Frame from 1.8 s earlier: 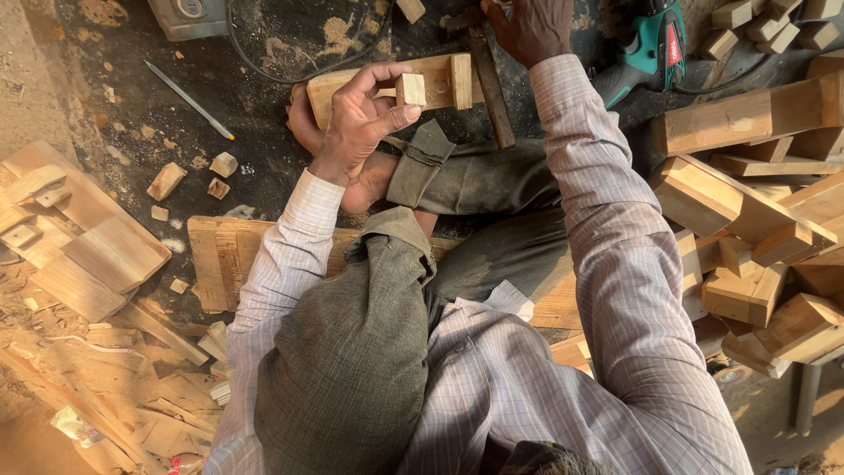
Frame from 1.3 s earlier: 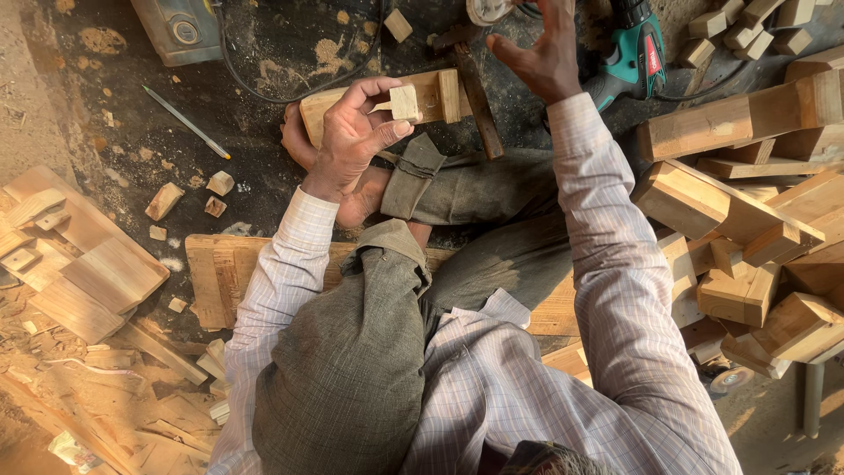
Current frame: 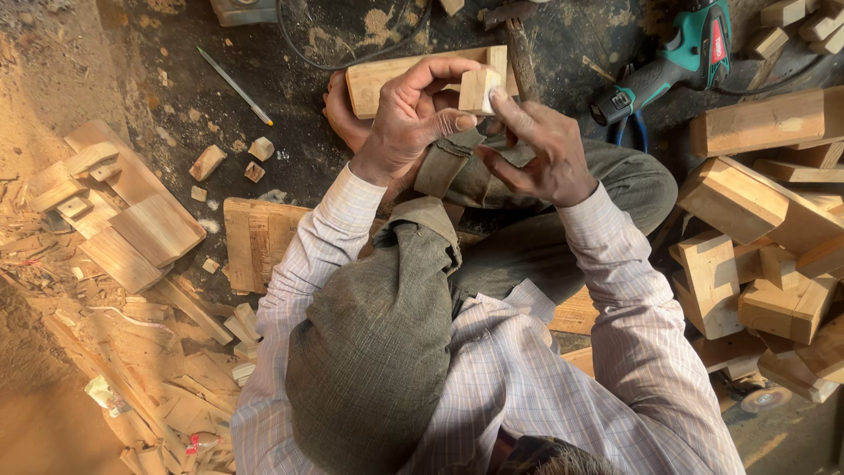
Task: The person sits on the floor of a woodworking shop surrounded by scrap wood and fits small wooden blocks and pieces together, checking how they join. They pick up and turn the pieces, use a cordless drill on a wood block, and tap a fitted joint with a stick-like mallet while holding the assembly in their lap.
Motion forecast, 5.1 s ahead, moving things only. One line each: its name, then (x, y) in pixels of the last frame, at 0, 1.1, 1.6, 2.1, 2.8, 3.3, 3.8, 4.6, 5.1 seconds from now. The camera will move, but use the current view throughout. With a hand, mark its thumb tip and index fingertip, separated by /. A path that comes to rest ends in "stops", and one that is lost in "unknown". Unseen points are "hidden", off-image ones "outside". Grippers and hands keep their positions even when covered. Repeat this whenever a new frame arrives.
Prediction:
small wooden block: (479, 91) (470, 74) (450, 79) (442, 81) (442, 84) (444, 84) (450, 83) (476, 106) (472, 114)
left hand: (469, 124)/(475, 72) (474, 94)/(464, 51) (456, 107)/(442, 58) (450, 107)/(436, 61) (452, 108)/(437, 62) (451, 109)/(435, 63) (456, 109)/(439, 67) (473, 138)/(464, 85) (468, 144)/(463, 90)
right hand: (482, 151)/(491, 92) (542, 73)/(574, 20) (534, 6)/outside (523, 11)/outside outside outside (556, 44)/(571, 2) (487, 142)/(482, 94) (492, 156)/(484, 131)

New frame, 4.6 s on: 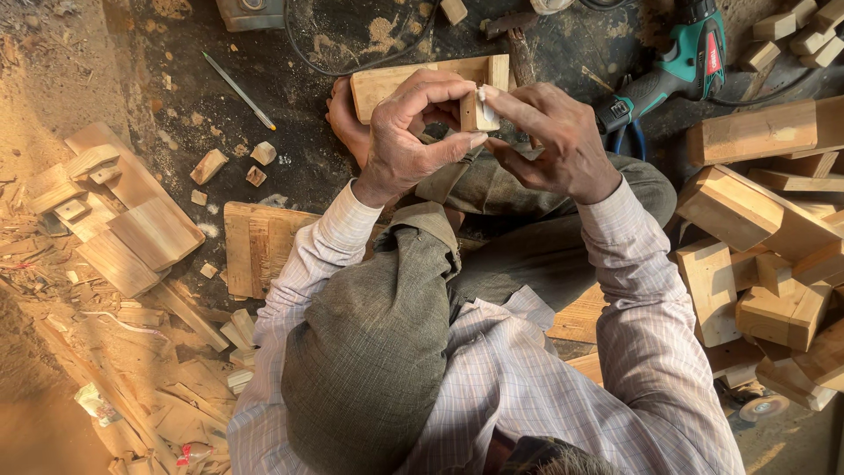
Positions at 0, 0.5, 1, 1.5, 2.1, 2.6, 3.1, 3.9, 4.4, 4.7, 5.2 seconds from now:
small wooden block: (479, 111) (475, 118) (458, 106) (460, 112) (464, 109) (464, 109) (457, 81) (427, 92) (419, 107) (427, 106) (431, 103)
hammer with wooden handle: (522, 66) (522, 66) (522, 66) (522, 66) (522, 66) (522, 66) (524, 85) (531, 82) (532, 84) (544, 99) (544, 99)
left hand: (475, 142)/(468, 90) (471, 148)/(467, 95) (453, 141)/(449, 85) (450, 146)/(452, 91) (458, 139)/(456, 89) (459, 140)/(457, 88) (457, 100)/(451, 61) (426, 115)/(415, 76) (416, 129)/(407, 91) (423, 128)/(416, 88) (428, 125)/(421, 88)
right hand: (490, 147)/(486, 99) (494, 161)/(487, 134) (485, 171)/(499, 108) (474, 159)/(477, 123) (481, 143)/(487, 111) (485, 125)/(497, 84) (527, 94)/(564, 46) (535, 113)/(577, 56) (541, 115)/(573, 66) (495, 126)/(488, 90) (491, 125)/(477, 89)

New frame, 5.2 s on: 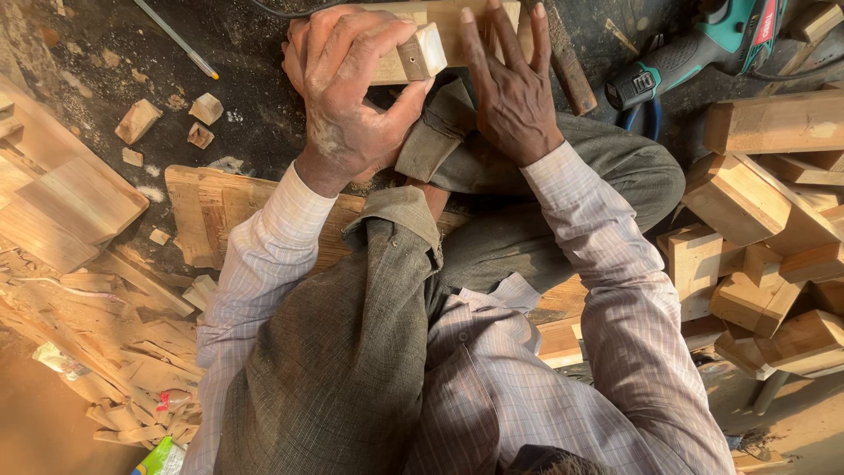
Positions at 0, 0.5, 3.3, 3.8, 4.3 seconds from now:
small wooden block: (421, 53) (463, 39) (480, 27) stops
hammer with wooden handle: (563, 53) (551, 33) (544, 18) (543, 14) outside
left hand: (415, 79)/(407, 32) (451, 60)/(460, 19) unknown
right hand: (490, 73)/(478, 27) (548, 56)/(605, 1) (533, 46)/outside (535, 48)/outside (572, 33)/outside

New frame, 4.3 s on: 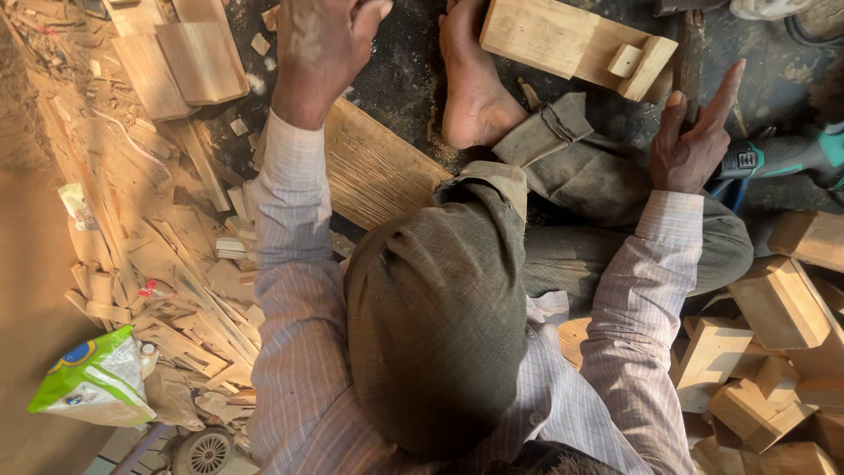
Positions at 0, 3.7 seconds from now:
hammer with wooden handle: (690, 59) (713, 139)
right hand: (680, 111)/(745, 74) (681, 147)/(788, 166)

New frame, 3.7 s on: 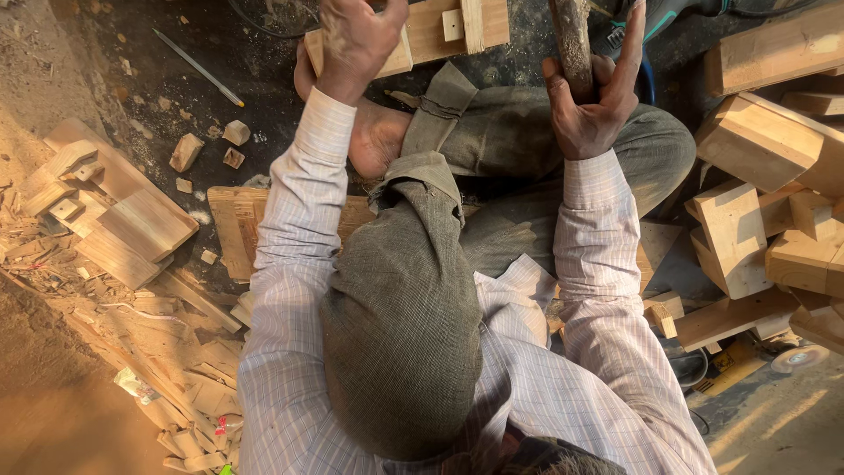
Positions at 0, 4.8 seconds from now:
hammer with wooden handle: (572, 40) (519, 39)
right hand: (556, 61)/(646, 22) (551, 65)/(554, 13)

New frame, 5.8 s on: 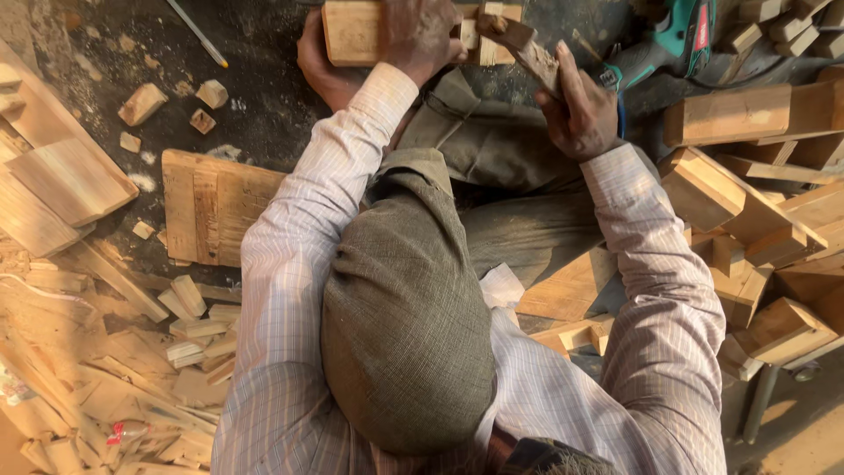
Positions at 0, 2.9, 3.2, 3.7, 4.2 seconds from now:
small wooden block: (467, 34) outside outside outside (560, 58)
wooden plank assembly with attached blocks: (419, 32) (452, 7) outside (501, 41) (509, 161)
hammer with wooden handle: (538, 61) (612, 35) (560, 38) (532, 31) hidden
left hand: (467, 40)/(461, 13) (424, 37)/outside (447, 19)/outside (476, 65)/outside (470, 185)/(401, 21)
right hand: (540, 97)/(565, 47) (597, 75)/(627, 33) (546, 86)/(581, 25) (545, 10)/outside (583, 133)/outside

